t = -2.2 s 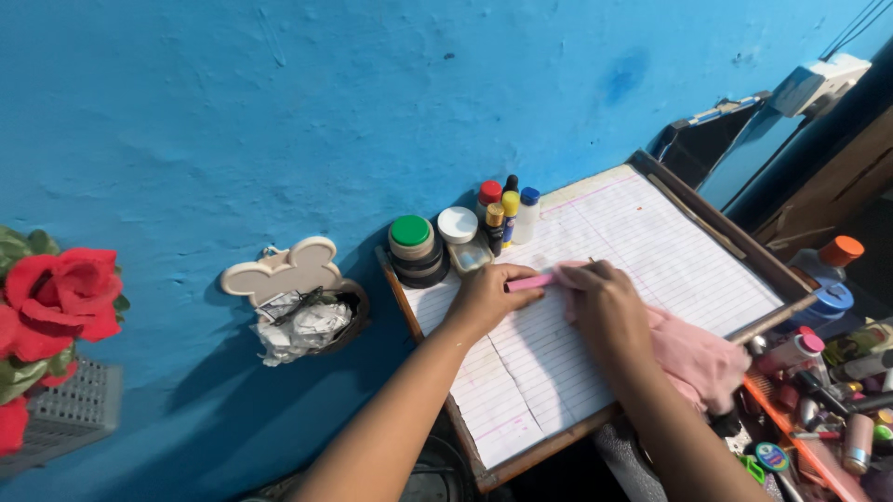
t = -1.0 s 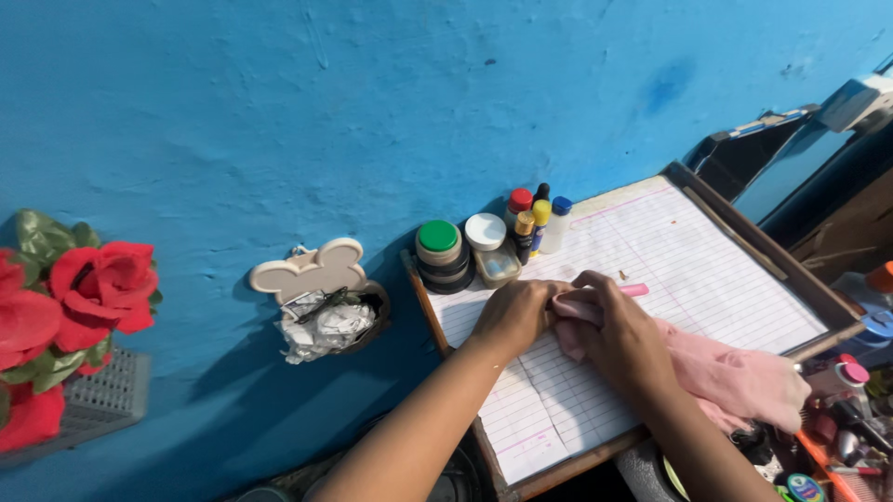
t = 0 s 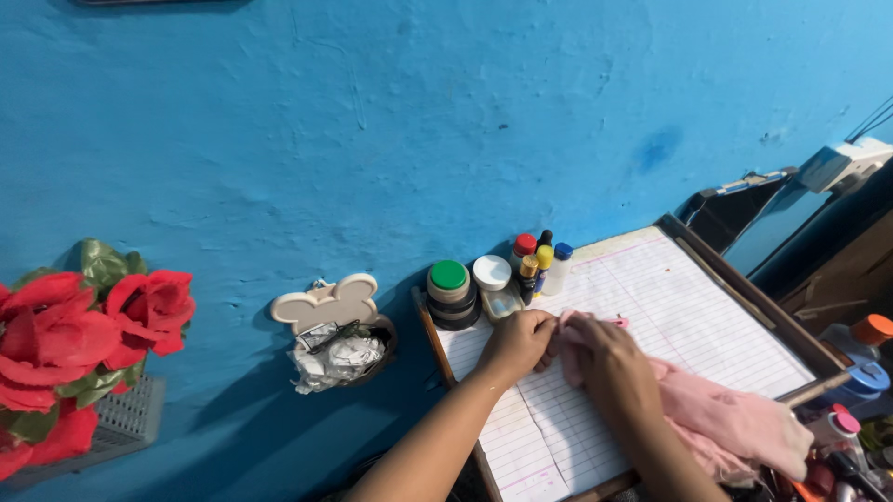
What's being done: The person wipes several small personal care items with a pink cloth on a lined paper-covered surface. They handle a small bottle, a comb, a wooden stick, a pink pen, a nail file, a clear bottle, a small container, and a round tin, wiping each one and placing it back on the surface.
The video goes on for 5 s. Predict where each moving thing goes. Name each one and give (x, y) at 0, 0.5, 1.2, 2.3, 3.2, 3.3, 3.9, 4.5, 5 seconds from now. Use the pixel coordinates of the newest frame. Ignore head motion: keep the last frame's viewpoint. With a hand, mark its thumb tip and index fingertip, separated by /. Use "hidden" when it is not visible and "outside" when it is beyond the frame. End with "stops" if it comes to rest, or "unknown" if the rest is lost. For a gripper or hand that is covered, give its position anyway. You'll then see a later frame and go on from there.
pink cloth: (712, 416) (711, 414) (711, 408) (726, 401) (740, 425) (735, 424) (729, 426) (676, 429) (696, 439)
pink pen: (608, 322) (612, 322) (612, 316) hidden (562, 328) (569, 338) (549, 303) (564, 340) (582, 363)
left hand: (555, 319)/(559, 335) (560, 316)/(564, 328) (554, 317)/(559, 328) (552, 300)/(560, 307) (554, 303)/(559, 310) (552, 301)/(559, 315) (547, 296)/(560, 302) (554, 303)/(563, 298) (559, 314)/(569, 301)
right hand: (576, 344)/(568, 322) (589, 343)/(577, 319) (585, 342)/(567, 317) (578, 360)/(564, 329) (595, 384)/(573, 353) (610, 400)/(582, 373) (582, 354)/(559, 320) (596, 332)/(581, 298) (584, 353)/(570, 310)

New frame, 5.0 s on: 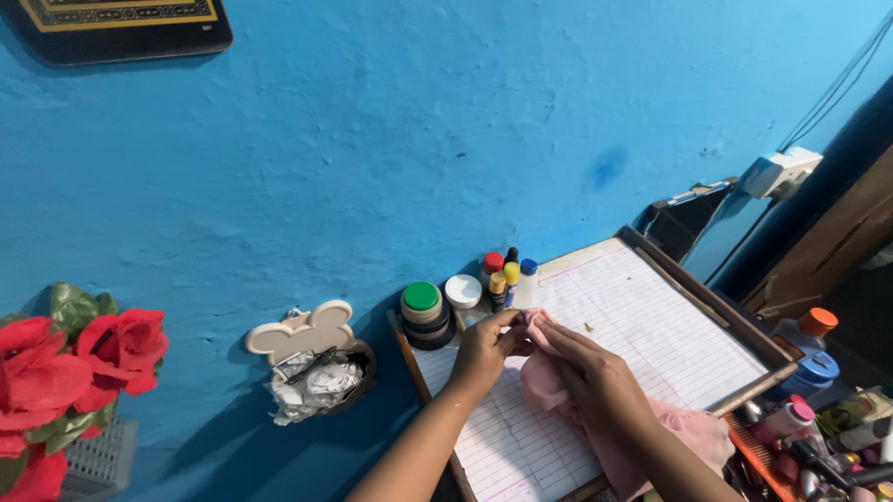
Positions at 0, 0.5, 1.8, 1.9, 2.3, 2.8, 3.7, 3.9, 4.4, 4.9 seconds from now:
pink cloth: (656, 435) (609, 415) stops
pink pen: (549, 372) (568, 395) (676, 280) (669, 288) (666, 283) (671, 288) (683, 300) stops
left hand: (527, 327)/(536, 314) (542, 322)/(549, 320) (655, 269)/(645, 260) (649, 281)/(643, 267) (663, 294)/(658, 274) (661, 297)/(658, 279) (846, 444)/(861, 438) (824, 470)/(826, 468) outside outside
right hand: (551, 362)/(535, 322) (585, 339)/(567, 312) (707, 302)/(708, 293) (705, 303)/(705, 296) (696, 298)/(700, 291) (707, 301)/(710, 294) outside outside outside outside

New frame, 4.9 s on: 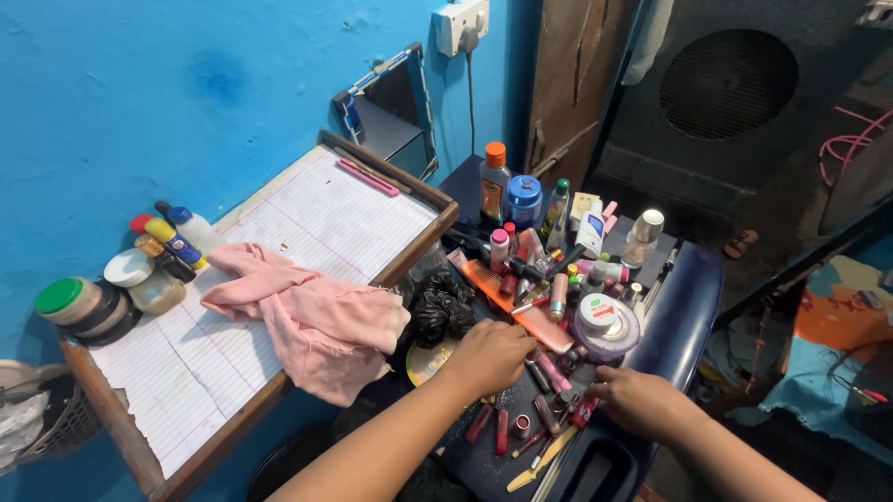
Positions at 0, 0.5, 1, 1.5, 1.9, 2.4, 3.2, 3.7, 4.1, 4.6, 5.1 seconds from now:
pink cloth: (314, 318) (314, 318) (314, 318) (314, 318) (314, 318) (314, 318) (314, 318) (314, 318) (314, 318) (314, 318) (314, 292)
dark makeup pencil: (558, 464) (558, 464) (558, 464) (558, 464) (558, 464) (558, 464) (564, 449) (593, 412) (452, 328) (160, 264) (119, 270)
small black pencil cap: hidden hidden hidden hidden hidden hidden hidden hidden hidden (303, 255) (241, 202)
red-capped lip gloss tube: (586, 409) (587, 412) (588, 356) (521, 348) (520, 362) (515, 370) (515, 370) (515, 370) (515, 370) hidden hidden
left hand: (520, 357)/(528, 351) (508, 364)/(518, 354) (504, 344)/(510, 341) (516, 361)/(510, 339) (518, 372)/(513, 351) (498, 374)/(504, 348) (496, 369)/(505, 351) (493, 355)/(495, 345) (470, 322)/(470, 302) (231, 277)/(245, 269) (198, 286)/(218, 283)
right hand: (612, 406)/(587, 395) (604, 400)/(583, 391) (589, 375)/(585, 343) (518, 369)/(514, 343) (523, 378)/(519, 355) (550, 366)/(537, 351) (586, 414)/(563, 395) (613, 384)/(595, 369) (509, 298)/(500, 280) (296, 274)/(300, 229) (300, 263)/(299, 261)

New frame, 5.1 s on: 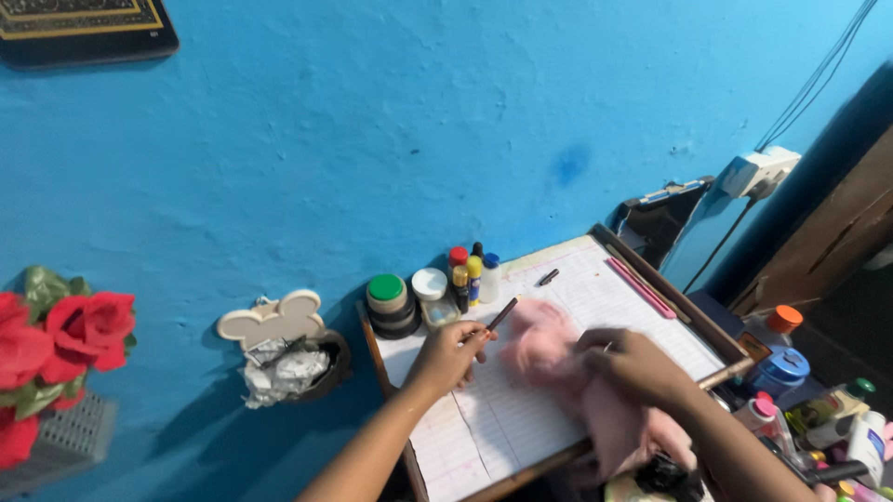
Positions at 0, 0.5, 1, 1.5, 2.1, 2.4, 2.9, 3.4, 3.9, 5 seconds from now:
pink cloth: (586, 390) (541, 377) (541, 377) (541, 377) (541, 377) (541, 377) (529, 368) (553, 402) (553, 411) (547, 404)
dark makeup pencil: (497, 319) (512, 284) (510, 286) (511, 291) (513, 298) (498, 278) (505, 271) (499, 284) (493, 301) (492, 294)
small black pencil cap: (548, 278) (539, 265) (548, 262) (532, 275) (540, 282) (515, 255) (515, 252) (498, 274) (483, 290) (494, 286)
left hand: (483, 335)/(492, 337) (506, 306)/(513, 311) (507, 311)/(512, 310) (507, 312)/(510, 314) (505, 313)/(514, 314) (494, 297)/(502, 299) (507, 316)/(525, 302) (494, 294)/(502, 284) (498, 294)/(502, 293) (504, 302)/(511, 301)
right hand: (587, 359)/(574, 351) (551, 281)/(537, 268) (562, 262)/(557, 257) (541, 279)/(537, 271) (542, 285)/(537, 285) (528, 335)/(538, 313) (524, 288)/(518, 292) (518, 303)/(527, 317) (528, 337)/(528, 319) (514, 331)/(518, 334)

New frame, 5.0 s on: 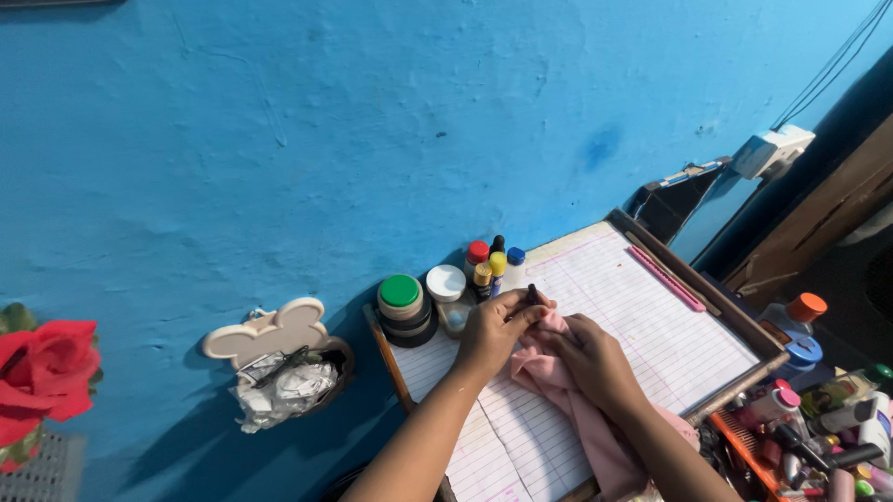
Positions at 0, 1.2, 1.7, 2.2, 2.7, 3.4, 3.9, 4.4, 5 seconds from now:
pink cloth: (586, 416) (575, 438) (591, 423) (611, 385) stops
dark makeup pencil: (532, 303) (521, 292) (541, 309) (565, 292) (680, 259) (680, 271) (677, 264) (671, 262) (690, 284)
small black pencil cap: (532, 291) (502, 280) (520, 289) (525, 261) (650, 243) (657, 240) (647, 253) stops
left hand: (541, 308)/(546, 305) (524, 289)/(515, 283) (531, 297)/(530, 290) (542, 265)/(537, 264) (681, 257)/(675, 261) (675, 238)/(682, 248) (645, 263)/(646, 246) (630, 278)/(639, 261) (726, 292)/(742, 276)
right hand: (547, 338)/(549, 338) (555, 338)/(550, 302) (581, 323)/(563, 324) (603, 306)/(597, 298) (711, 283)/(713, 272) (691, 279)/(669, 284) (699, 280)/(701, 273) (693, 280)/(696, 275) (766, 317)/(764, 306)

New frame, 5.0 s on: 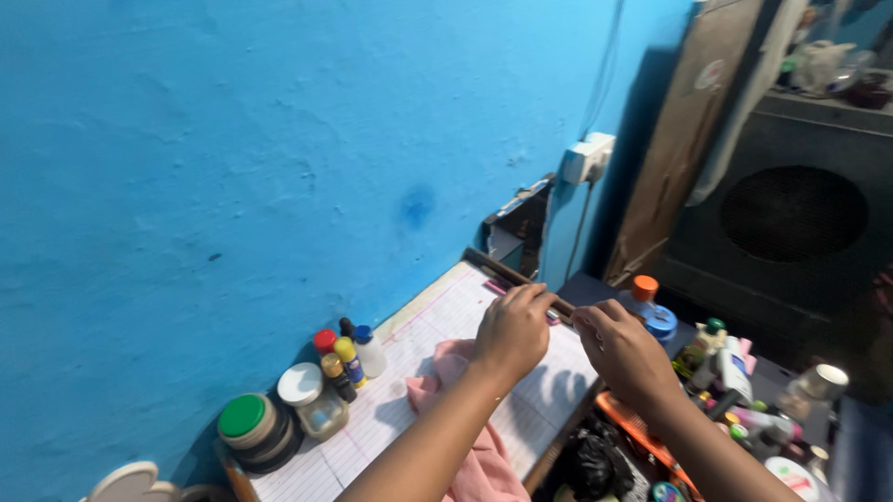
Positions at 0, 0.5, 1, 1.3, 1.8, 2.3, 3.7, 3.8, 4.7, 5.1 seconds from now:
pink cloth: (472, 439) (472, 439) (472, 439) (472, 439) (472, 439) (466, 491) (476, 465) (469, 475) (462, 458) (413, 425)
clear bottle with silver cap: (811, 392) (811, 392) (811, 392) (827, 410) (808, 347) (398, 371) (391, 347) (392, 348) (388, 349) (357, 321)
left hand: (541, 315)/(551, 295) (706, 375)/(723, 356) (757, 399)/(770, 366) (743, 392)/(755, 362) (715, 339)/(694, 304) (376, 323)/(404, 333) (433, 336)/(411, 288) (395, 307)/(395, 282) (442, 333)/(416, 301) (379, 293)/(407, 298)
right hand: (576, 328)/(575, 317) (800, 392)/(793, 367) (809, 423)/(795, 370) (806, 411)/(801, 388) (770, 346)/(765, 302) (453, 390)/(447, 341) (464, 321)/(442, 330) (472, 316)/(456, 324) (474, 310)/(454, 309) (400, 390)/(401, 331)

